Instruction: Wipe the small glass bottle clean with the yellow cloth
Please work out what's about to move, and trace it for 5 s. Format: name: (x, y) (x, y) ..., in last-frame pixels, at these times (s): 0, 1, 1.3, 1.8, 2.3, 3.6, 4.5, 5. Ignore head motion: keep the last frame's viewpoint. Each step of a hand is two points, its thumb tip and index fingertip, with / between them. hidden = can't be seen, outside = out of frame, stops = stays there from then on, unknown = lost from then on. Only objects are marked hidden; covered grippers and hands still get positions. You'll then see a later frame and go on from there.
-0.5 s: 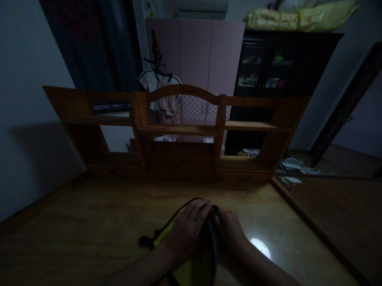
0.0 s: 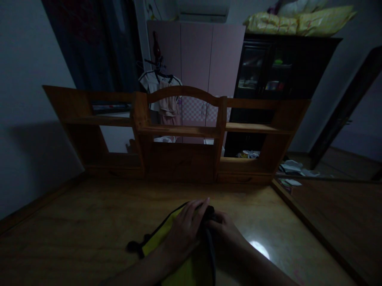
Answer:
small glass bottle: (202, 222) (206, 215) (204, 215) (204, 216) (208, 217) (195, 211) (198, 215) (200, 216)
yellow cloth with dark trim: (184, 253) (185, 249) (186, 242) (189, 240) (189, 243) (193, 246) stops
left hand: (196, 226)/(209, 202) (200, 236)/(215, 208) (198, 232)/(213, 209) (200, 230)/(214, 211) (196, 231)/(222, 221) (206, 222)/(191, 196) (200, 220)/(209, 205) (200, 222)/(206, 202)
right hand: (206, 223)/(203, 216) (212, 215)/(205, 211) (209, 217)/(206, 205) (210, 222)/(205, 202) (212, 221)/(206, 207) (210, 216)/(205, 209) (210, 215)/(208, 209) (210, 218)/(206, 203)

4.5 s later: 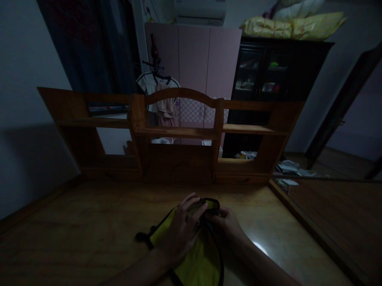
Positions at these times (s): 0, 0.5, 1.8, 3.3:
small glass bottle: (195, 216) (198, 218) (198, 217) (205, 219)
left hand: (198, 222)/(206, 206) (198, 223)/(204, 203) (197, 223)/(202, 200) (198, 233)/(217, 217)

